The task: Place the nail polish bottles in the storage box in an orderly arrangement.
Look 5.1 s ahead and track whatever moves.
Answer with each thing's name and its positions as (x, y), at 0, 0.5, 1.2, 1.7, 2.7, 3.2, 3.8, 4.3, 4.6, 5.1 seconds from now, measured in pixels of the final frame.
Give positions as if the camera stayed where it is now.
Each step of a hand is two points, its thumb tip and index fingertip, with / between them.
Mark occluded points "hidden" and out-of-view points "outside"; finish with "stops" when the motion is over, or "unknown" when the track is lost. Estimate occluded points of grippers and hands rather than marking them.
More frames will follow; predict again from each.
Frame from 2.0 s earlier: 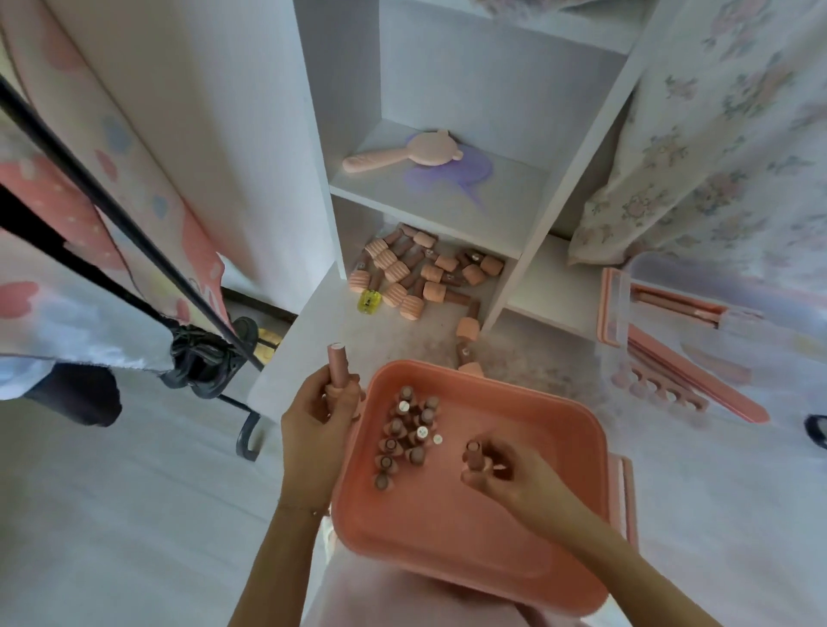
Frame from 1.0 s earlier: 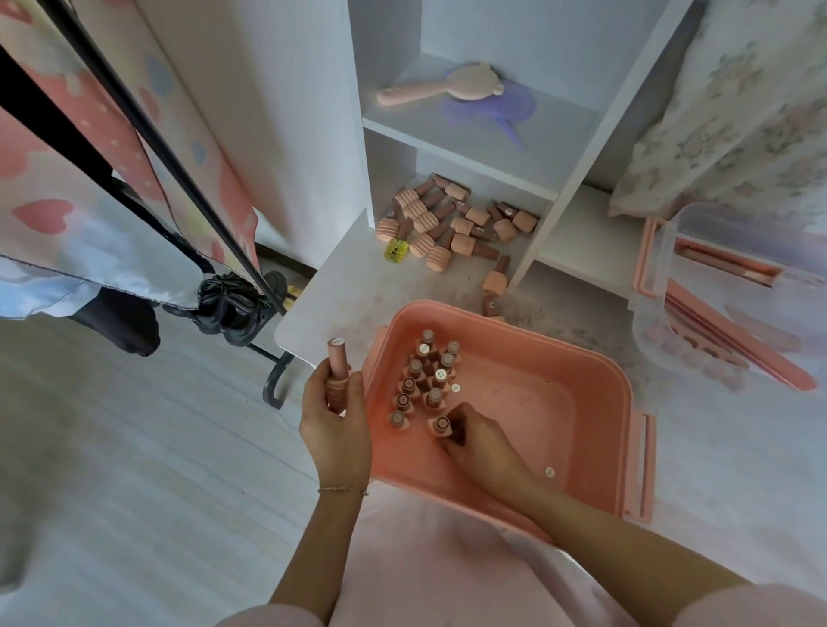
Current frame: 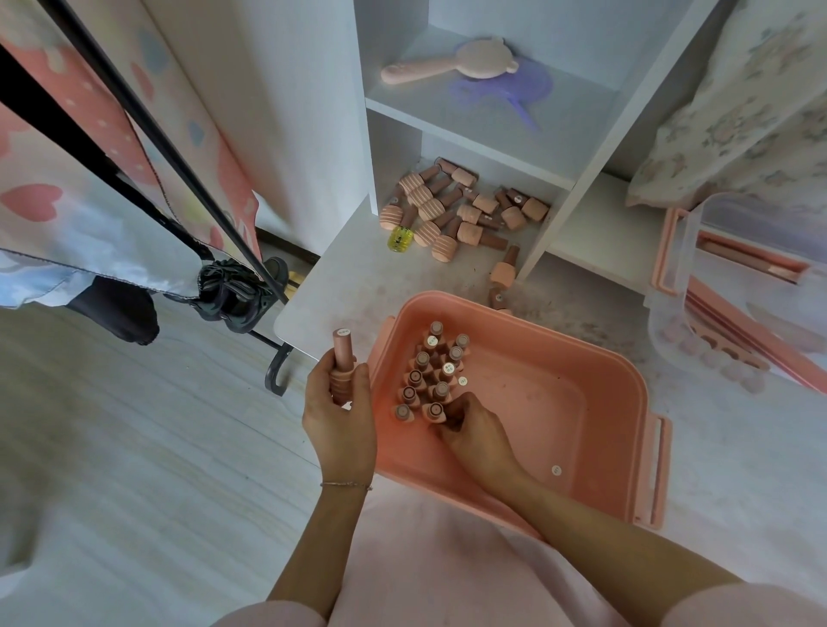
ribbed pink nail polish bottle with white-topped cap: (342, 365) (343, 362) (432, 389) (471, 437) (458, 426) (444, 426) (443, 422) stops
left hand: (358, 364)/(347, 348) (359, 362)/(347, 346) (449, 408)/(451, 364) (375, 362)/(372, 337) (375, 360)/(385, 341) stops
right hand: (433, 421)/(448, 414) (449, 437)/(454, 421) (449, 387)/(445, 380) (469, 438)/(465, 422) (459, 425)/(465, 417) (445, 427)/(459, 422) (443, 423)/(458, 419) (439, 423)/(455, 417) (440, 422)/(455, 415) (454, 430)/(465, 418)

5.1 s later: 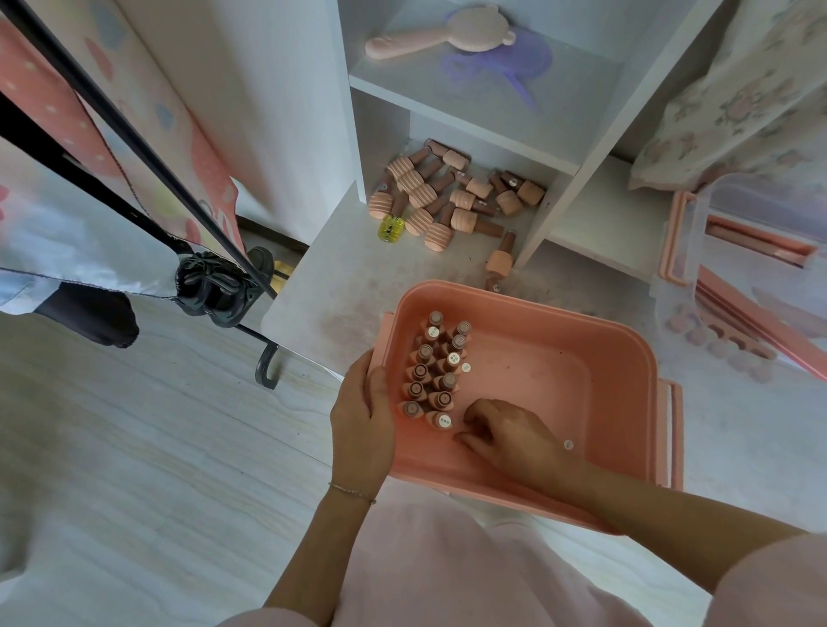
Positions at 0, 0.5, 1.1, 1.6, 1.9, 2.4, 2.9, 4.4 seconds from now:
left hand: (375, 364)/(380, 343) (376, 365)/(381, 342) (375, 364)/(380, 343) (375, 365)/(380, 342) (375, 364)/(381, 341) (391, 369)/(373, 336) (409, 388)/(412, 378) (421, 370)/(424, 371)
right hand: (456, 429)/(466, 414) (458, 410)/(456, 405) (457, 404)/(458, 403) (448, 434)/(462, 425) (443, 425)/(459, 420) (452, 430)/(460, 424) (477, 413)/(485, 363) (485, 399)/(491, 360)

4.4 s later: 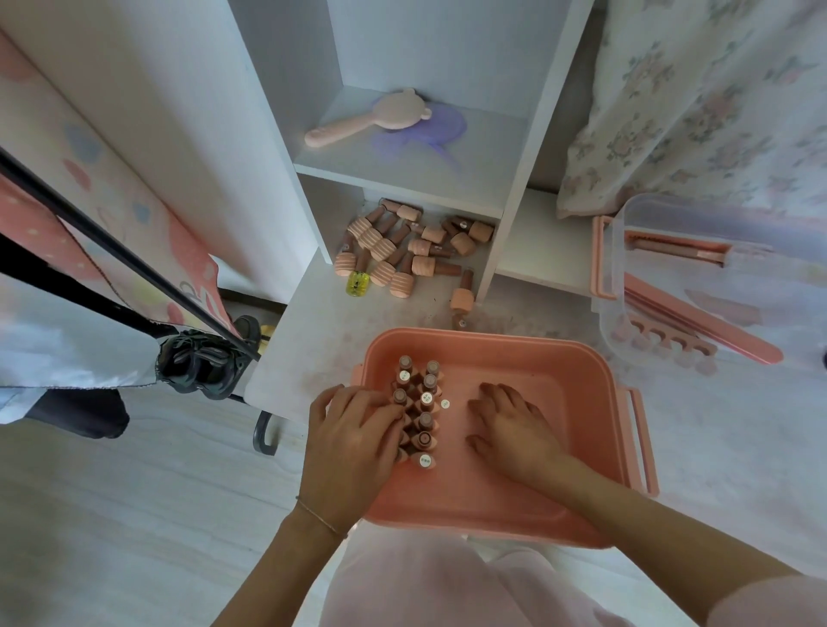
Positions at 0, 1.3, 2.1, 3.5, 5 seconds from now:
square pink nail polish bottle with white-topped cap: (474, 229) hidden (456, 308) (482, 387) (459, 375)
yellow nail polish bottle: (359, 278) (357, 285) (322, 297) (370, 330) (375, 333)
left hand: (393, 415)/(397, 415) (355, 280)/(342, 283) (328, 309)/(315, 294) (380, 336)/(371, 328) (386, 342)/(377, 328)
right hand: (466, 432)/(468, 393) (440, 268)/(437, 248) (457, 299)/(454, 275) (485, 400)/(479, 390) (483, 392)/(479, 374)

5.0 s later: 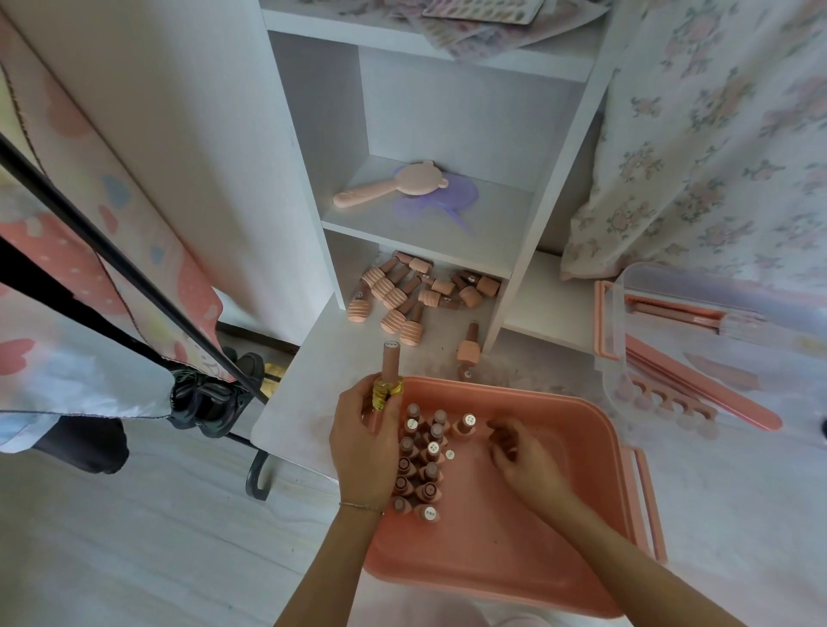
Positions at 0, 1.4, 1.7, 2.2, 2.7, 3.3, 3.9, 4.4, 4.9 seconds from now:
yellow nail polish bottle: (388, 380) (483, 452) (478, 458) (473, 457) (462, 445) stops
left hand: (398, 390)/(391, 376) (371, 397)/(383, 389) (372, 395)/(383, 389) (372, 395)/(384, 389) (373, 395)/(384, 387) (373, 395)/(383, 387) (373, 395)/(383, 387) (374, 392)/(389, 386) (353, 362)/(363, 357)
right hand: (489, 444)/(484, 425) (487, 455)/(490, 452) (475, 459)/(481, 451) (469, 462)/(482, 456) (465, 457)/(473, 446) (461, 453)/(473, 445) (459, 455)/(474, 442) (493, 429)/(488, 433) (433, 311)/(427, 314)

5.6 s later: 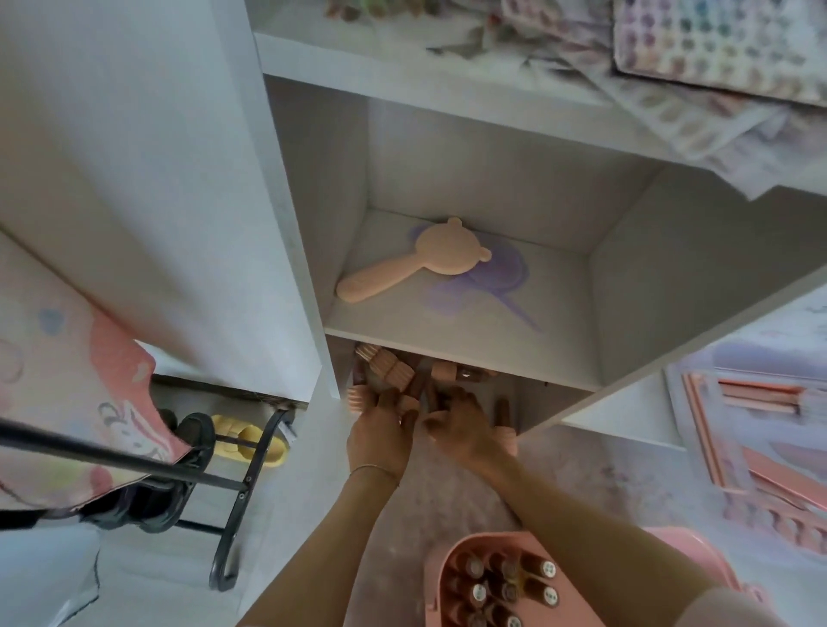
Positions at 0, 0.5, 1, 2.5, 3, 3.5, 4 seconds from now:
square pink nail polish bottle: (433, 403) (457, 426) (561, 522) (542, 605) (541, 615) (535, 612) (533, 611)
ribbed pink nail polish bottle: (408, 401) (406, 440) (410, 566) outside outside outside outside
left hand: (409, 401)/(401, 394) (408, 444)/(410, 431) (416, 537)/(415, 512) outside outside/(431, 611) outside/(432, 611) outside
right hand: (429, 412)/(432, 396) (452, 429)/(459, 417) (548, 528)/(546, 516) (544, 621)/(535, 593) (541, 624)/(551, 612) (528, 618)/(543, 608) (529, 621)/(545, 601)

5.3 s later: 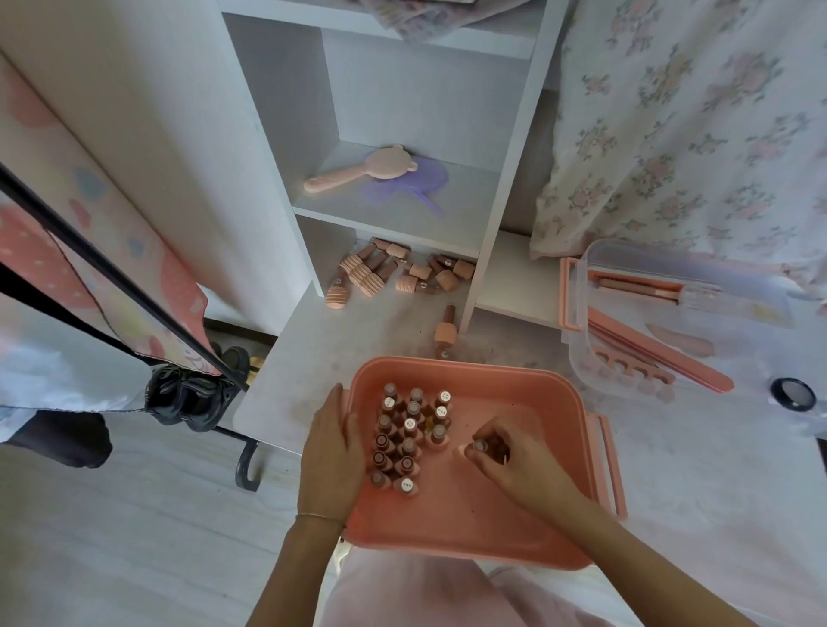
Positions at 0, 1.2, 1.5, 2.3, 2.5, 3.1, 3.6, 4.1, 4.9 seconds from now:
ribbed pink nail polish bottle: (476, 449) (440, 450) stops
left hand: (354, 408)/(338, 381) (348, 401)/(343, 374) (347, 402)/(344, 376) (348, 402)/(343, 377) (348, 401)/(343, 376) (348, 400)/(343, 375) (349, 400)/(348, 377) (339, 379)/(345, 372) (350, 297)/(336, 273)
right hand: (466, 448)/(476, 446) (444, 456)/(452, 449) (441, 458)/(449, 450) (441, 460)/(449, 449) (442, 459)/(449, 450) (448, 465)/(450, 444) (473, 383)/(464, 381) (442, 329)/(439, 329) (424, 325)/(427, 330)

